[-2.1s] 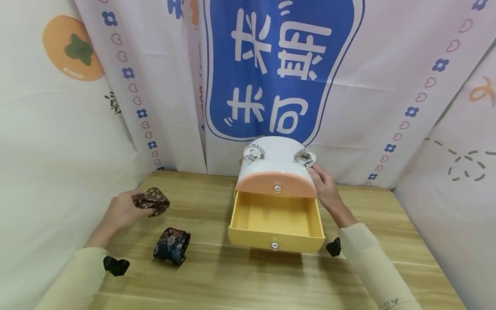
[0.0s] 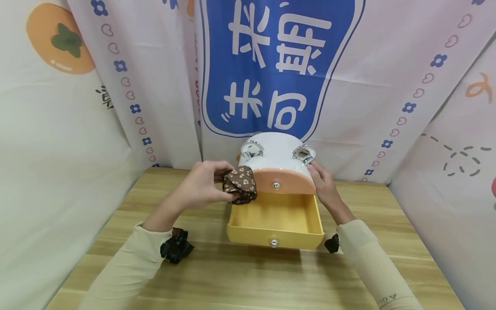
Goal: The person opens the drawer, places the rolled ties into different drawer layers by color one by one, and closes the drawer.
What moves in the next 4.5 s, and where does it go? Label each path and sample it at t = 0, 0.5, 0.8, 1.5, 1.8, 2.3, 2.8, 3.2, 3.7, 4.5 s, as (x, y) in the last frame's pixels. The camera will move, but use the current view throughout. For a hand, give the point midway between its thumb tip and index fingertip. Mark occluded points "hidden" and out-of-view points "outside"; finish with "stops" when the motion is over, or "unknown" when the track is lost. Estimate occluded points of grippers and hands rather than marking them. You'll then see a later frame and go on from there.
brown patterned rolled tie: (240, 184) (258, 193) (262, 198) (268, 207) (272, 209) stops
left hand: (229, 187) (243, 196) (248, 203) (257, 210) (260, 212) (267, 216) (263, 214) (256, 209) (247, 215) (264, 250)

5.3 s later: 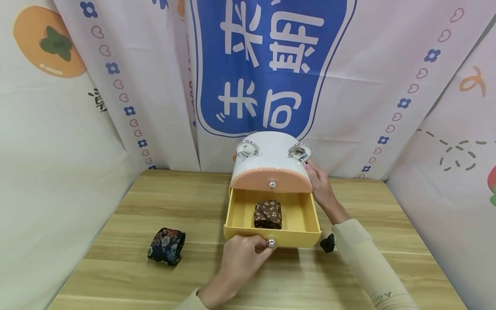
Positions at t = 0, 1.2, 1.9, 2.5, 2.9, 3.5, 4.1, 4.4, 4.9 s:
yellow drawer: (272, 223) (272, 213) (271, 206) (271, 201) stops
left hand: (266, 247) (266, 228) (264, 216) (264, 208) (263, 207) (258, 219) (256, 225) (259, 224) (261, 223)

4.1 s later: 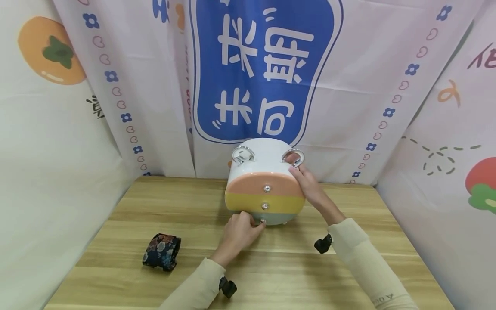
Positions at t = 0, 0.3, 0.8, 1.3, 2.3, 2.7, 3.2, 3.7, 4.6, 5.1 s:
pale green drawer: (267, 219) (267, 219) (267, 219) (268, 219) (264, 222) (264, 224) (264, 228) (264, 231) stops
left hand: (252, 229) (254, 228) (256, 226) (256, 226) (256, 235) (258, 240) (259, 248) (259, 256) (256, 266) (219, 260)

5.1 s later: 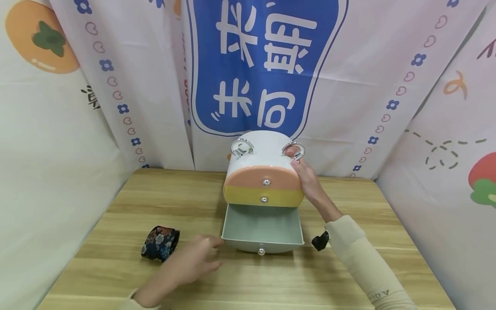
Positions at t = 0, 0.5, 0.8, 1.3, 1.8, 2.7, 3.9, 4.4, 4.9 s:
navy floral rolled tie: (160, 243) (160, 243) (160, 243) (160, 244) (161, 243) (174, 231) (237, 215) (252, 220) (258, 221)
left hand: (217, 254) (167, 232) (155, 239) (158, 241) (159, 242) (170, 229) (232, 215) (247, 219) (253, 220)

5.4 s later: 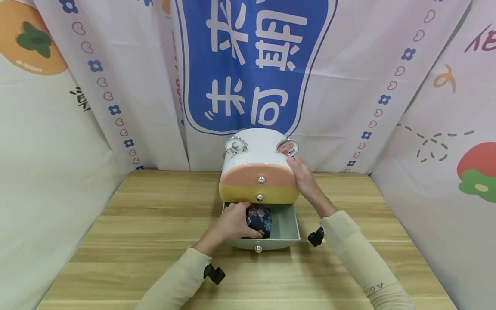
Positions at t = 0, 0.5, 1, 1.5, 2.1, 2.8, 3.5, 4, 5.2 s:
pale green drawer: (262, 232) (262, 232) (262, 232) (262, 232) (262, 232) (259, 229) (259, 225) (258, 222) (261, 213)
left hand: (253, 219) (255, 221) (244, 218) (236, 246) (248, 261) (251, 253) (252, 245) (251, 238) (252, 224)

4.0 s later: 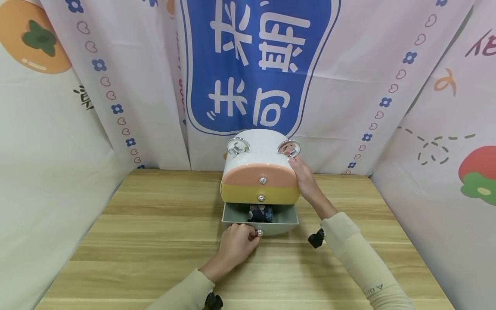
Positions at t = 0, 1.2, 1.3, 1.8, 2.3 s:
pale green drawer: (260, 222) (262, 213) stops
left hand: (252, 239) (253, 224) (253, 224) stops

